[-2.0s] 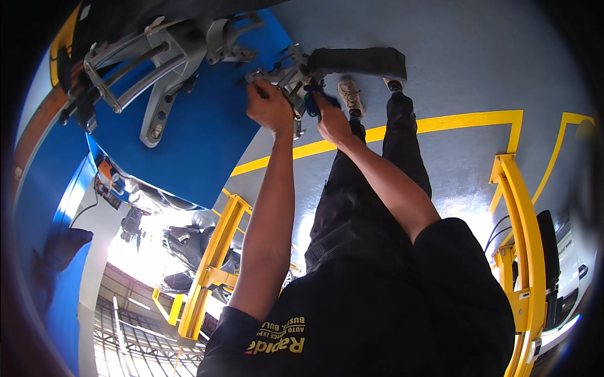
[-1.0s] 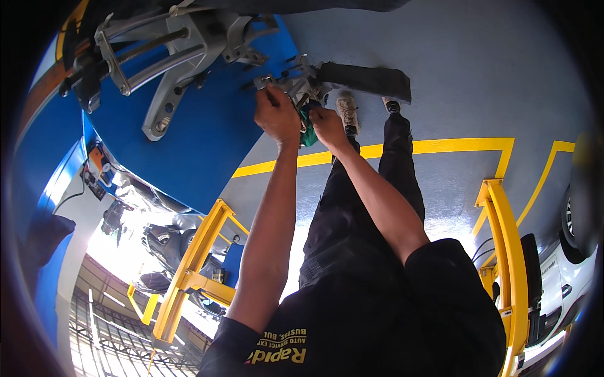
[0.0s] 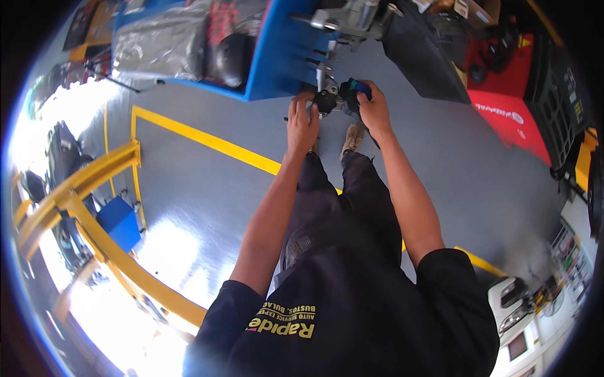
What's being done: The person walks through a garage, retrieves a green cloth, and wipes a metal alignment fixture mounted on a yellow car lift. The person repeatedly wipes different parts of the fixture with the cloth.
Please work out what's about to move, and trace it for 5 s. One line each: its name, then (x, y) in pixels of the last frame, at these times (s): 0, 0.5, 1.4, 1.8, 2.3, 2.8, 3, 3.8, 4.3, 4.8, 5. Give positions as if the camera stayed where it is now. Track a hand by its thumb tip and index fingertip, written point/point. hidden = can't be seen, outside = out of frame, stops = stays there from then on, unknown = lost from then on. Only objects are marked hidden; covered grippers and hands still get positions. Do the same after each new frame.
blue and green cloth: (357, 91) (329, 89) (320, 101) (332, 85) (314, 99) (331, 105) (321, 108) (317, 109) (320, 121) (313, 98) (306, 125)
left hand: (314, 107)/(312, 99) (277, 206)/(282, 207) (318, 98)/(307, 109) (320, 99)/(315, 107) stops
right hand: (357, 92)/(357, 83) (315, 103)/(337, 79) (327, 111)/(314, 101) (320, 91)/(330, 84) (299, 101)/(315, 97) (308, 102)/(334, 87) (314, 113)/(325, 95) (318, 119)/(318, 101) (318, 121)/(317, 103) (311, 113)/(318, 98) (291, 128)/(305, 113)

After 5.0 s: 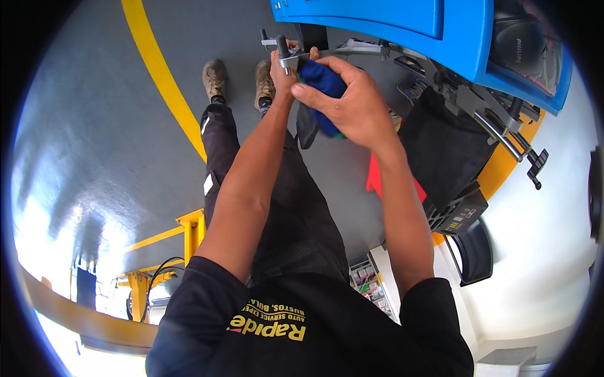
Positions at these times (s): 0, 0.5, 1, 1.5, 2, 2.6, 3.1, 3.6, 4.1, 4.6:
blue and green cloth: (323, 92) (357, 101) (356, 94) (360, 95) (374, 93) hidden hidden hidden hidden hidden
metal wheel alignment clamp with black cover: (335, 53) (335, 53) (335, 53) (335, 53) (335, 53) (334, 64) (340, 69) (339, 101) (284, 204) outside
left hand: (317, 53)/(296, 51) (317, 53)/(297, 50) (316, 50)/(295, 50) (317, 50)/(298, 50) (316, 50)/(297, 50) (317, 49)/(298, 51) (320, 54)/(301, 57) (325, 89)/(306, 94) (292, 151)/(274, 155) (194, 372)/(167, 338)
right hand: (308, 79)/(329, 73) (335, 77)/(359, 71) (356, 61)/(359, 69) (355, 67)/(357, 70) (385, 68)/(377, 68) (345, 46)/(345, 42) (348, 53)/(351, 49) (349, 89)/(354, 82) (323, 123)/(329, 110) (176, 364)/(163, 363)

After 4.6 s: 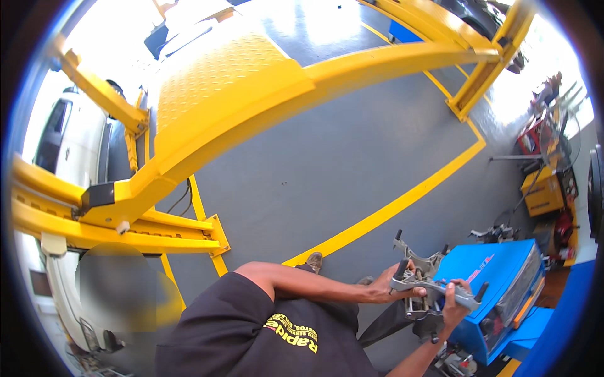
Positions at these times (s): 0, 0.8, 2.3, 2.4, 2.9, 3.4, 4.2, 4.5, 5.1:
blue and green cloth: hidden hidden hidden hidden hidden hidden hidden outside (236, 34)
metal wheel alignment clamp with black cover: (427, 287) outside (176, 48) (186, 39) (189, 46) (192, 52) (206, 61) (200, 58) (200, 54)
left hand: (424, 293)/(411, 275) outside/(163, 4) (132, 72)/(141, 70) (137, 68)/(147, 69) (147, 76)/(157, 80) (157, 83)/(169, 85) (160, 88)/(171, 89) (161, 88)/(173, 89) (164, 83)/(178, 80)
right hand: (451, 286)/(455, 281) outside (145, 41)/(148, 43) (146, 40)/(150, 42) (157, 36)/(160, 38) (201, 18)/(205, 21) outside/(221, 1) outside (229, 42)/(224, 31)

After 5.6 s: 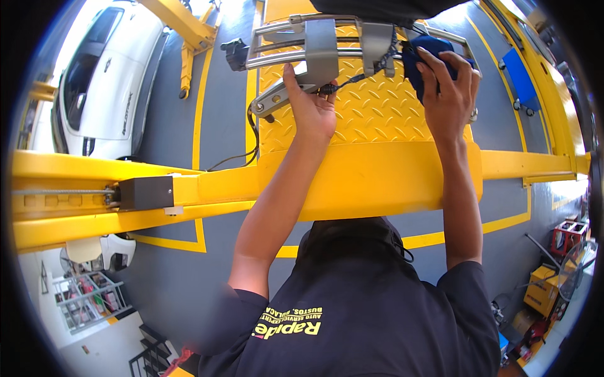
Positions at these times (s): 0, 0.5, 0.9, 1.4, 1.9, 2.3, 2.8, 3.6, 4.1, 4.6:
blue and green cloth: (427, 62) (426, 70) (385, 73) (309, 69) (292, 82) (300, 93) (282, 116) (298, 112) (281, 122) (318, 69)
left hand: (283, 66)/(307, 65) (291, 103)/(309, 108) (257, 85)/(280, 78) (271, 89)/(294, 79) (262, 84)/(293, 86) (265, 82)/(295, 81) (266, 83)/(294, 77) (264, 85)/(292, 79) (266, 89)/(292, 81) (271, 92)/(295, 81)
right hand: (422, 66)/(423, 53) (426, 64)/(437, 52) (396, 58)/(411, 50) (295, 83)/(300, 74) (291, 90)/(294, 78) (292, 98)/(297, 93) (285, 110)/(291, 105) (307, 103)/(321, 101) (291, 109)/(304, 108) (329, 56)/(342, 48)

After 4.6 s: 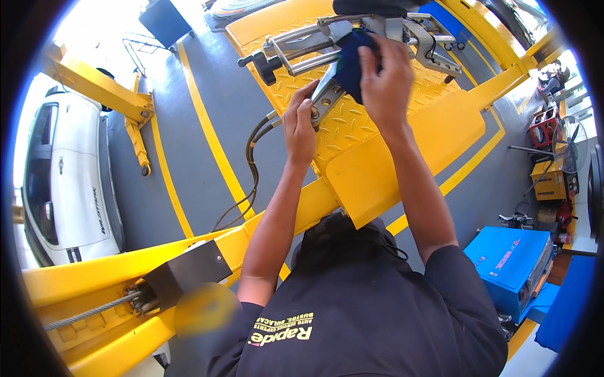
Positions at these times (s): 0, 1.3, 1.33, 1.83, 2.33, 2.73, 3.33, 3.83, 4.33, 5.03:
blue and green cloth: (356, 64) (343, 72) (342, 72) (361, 68) (353, 70) (353, 80) (341, 77) (326, 93) (327, 100) (328, 100)
left hand: (305, 100)/(318, 86) (306, 109)/(317, 92) (306, 109)/(317, 92) (307, 103)/(319, 86) (305, 103)/(317, 87) (303, 103)/(315, 87) (307, 103)/(316, 87) (308, 101)/(312, 81) (306, 103)/(312, 82) (305, 103)/(308, 78)
right hand: (366, 50)/(372, 42) (344, 62)/(348, 45) (342, 56)/(347, 41) (363, 75)/(354, 59) (363, 69)/(375, 53) (369, 73)/(371, 65) (337, 82)/(342, 82) (328, 75)/(336, 81) (327, 81)/(330, 86) (326, 88)/(324, 81)

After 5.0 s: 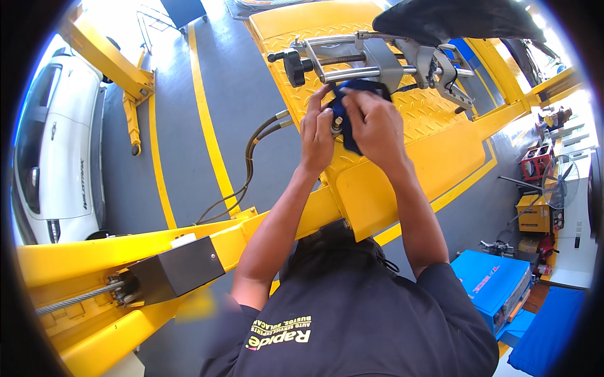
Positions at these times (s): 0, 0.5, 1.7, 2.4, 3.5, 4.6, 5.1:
blue and green cloth: (349, 111) (352, 133) (284, 98) (359, 96) (356, 68) (372, 59) (409, 71)
left hand: (326, 110)/(331, 85) (326, 110)/(334, 86) (238, 97)/(249, 83) (354, 105)/(353, 79) (365, 93)/(378, 64) (378, 79)/(378, 48) (409, 96)/(421, 69)
right hand: (351, 99)/(348, 92) (361, 112)/(361, 111) (402, 76)/(396, 66) (403, 60)/(399, 53) (407, 64)/(406, 57) (462, 117)/(460, 109) (449, 120)/(449, 114)

